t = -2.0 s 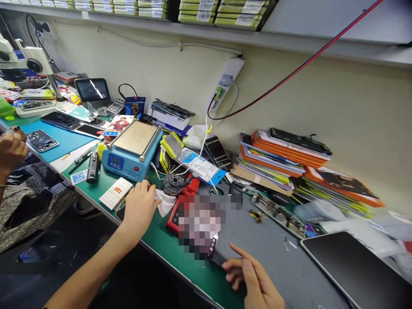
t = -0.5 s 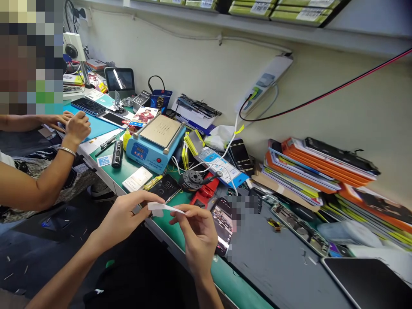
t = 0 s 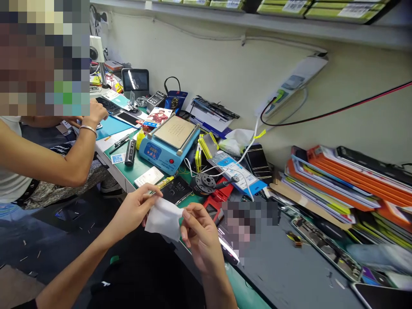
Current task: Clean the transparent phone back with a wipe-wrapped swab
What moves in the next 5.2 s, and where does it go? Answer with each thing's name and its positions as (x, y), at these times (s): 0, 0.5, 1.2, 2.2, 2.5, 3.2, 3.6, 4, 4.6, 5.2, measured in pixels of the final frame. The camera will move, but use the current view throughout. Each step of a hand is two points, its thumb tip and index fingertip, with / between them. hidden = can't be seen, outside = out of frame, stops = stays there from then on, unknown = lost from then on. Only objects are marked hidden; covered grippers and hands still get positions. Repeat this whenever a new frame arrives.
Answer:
white cleaning wipe: (165, 218) (163, 211) (147, 210) (161, 214) (166, 218) (177, 216) (183, 210) (177, 207) (219, 241) (177, 219)
left hand: (160, 198)/(160, 198) (160, 219)/(165, 203) (141, 200)/(146, 211) (164, 205)/(161, 217) (168, 214)/(167, 225) (175, 209)/(171, 209) (172, 220)/(183, 205) (170, 234)/(176, 210) (138, 180)/(143, 175) (137, 137)/(137, 131)
right hand: (184, 210)/(185, 212) (170, 215)/(171, 202) (156, 204)/(151, 210) (170, 209)/(169, 199) (168, 216)/(172, 208) (184, 219)/(183, 210) (181, 216)/(183, 209) (179, 211)/(179, 204) (222, 237)/(220, 231) (179, 213)/(177, 207)

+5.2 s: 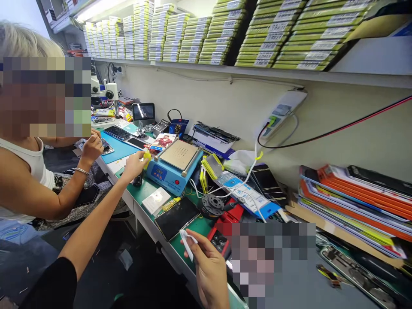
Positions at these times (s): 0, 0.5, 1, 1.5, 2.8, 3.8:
white cleaning wipe: (187, 243) (167, 204) (166, 204) (167, 205) (169, 206) (169, 200)
yellow needle-tip squeeze bottle: (146, 158) (141, 194) (143, 193) (144, 193) (149, 190) (147, 186)
left hand: (147, 159)/(147, 154) (140, 199)/(148, 186) (140, 197)/(149, 189) (140, 197)/(150, 190) (148, 192)/(155, 188) (150, 191)/(146, 179)
right hand: (189, 236)/(187, 230) (167, 201)/(170, 198) (166, 199)/(168, 196) (167, 199)/(169, 196) (168, 200)/(171, 196) (167, 198)/(173, 192)

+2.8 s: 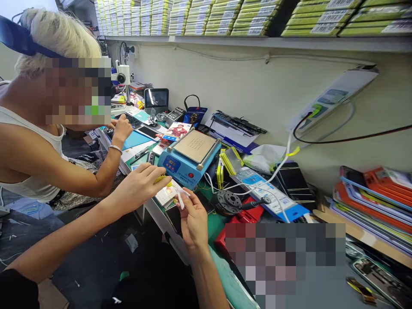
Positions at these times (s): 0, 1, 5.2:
white cleaning wipe: (182, 198) (182, 192) (183, 147)
left hand: (160, 183)/(168, 179) (161, 181)/(157, 169) (127, 229)/(131, 236)
right hand: (182, 192)/(183, 188) (181, 190)/(186, 184) (180, 145)/(183, 139)

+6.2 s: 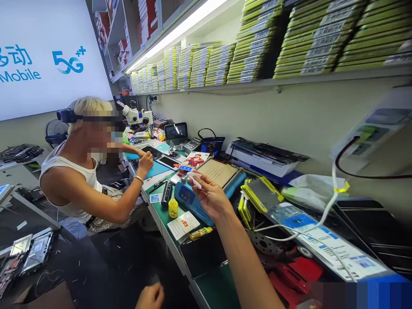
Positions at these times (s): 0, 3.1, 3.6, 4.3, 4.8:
white cleaning wipe: (194, 180) (198, 178) (220, 208) outside outside
phone with transparent back: hidden (150, 177) (149, 239) outside outside
left hand: (169, 280)/(161, 297) (154, 173)/(152, 176) (150, 239)/(155, 226) outside outside
right hand: (192, 177)/(193, 171) (194, 172)/(198, 170) (215, 204)/(223, 196) outside outside

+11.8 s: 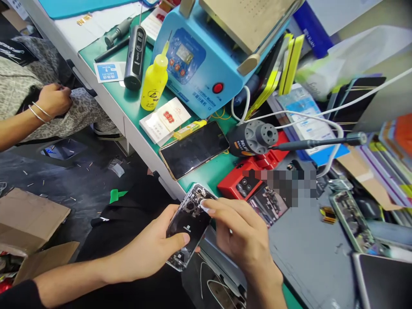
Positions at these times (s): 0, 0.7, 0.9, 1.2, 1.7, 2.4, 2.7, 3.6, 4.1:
white cleaning wipe: (205, 206) (204, 206) (204, 206) (252, 215) (274, 229) (240, 220) (223, 211) (216, 209) (215, 208)
right hand: (216, 208)/(206, 212) (217, 209)/(207, 214) (216, 209)/(207, 213) (247, 210)/(266, 214) (266, 223)/(323, 234) (243, 222)/(248, 224) (227, 215)/(230, 209) (222, 212)/(214, 204) (222, 211)/(213, 203)

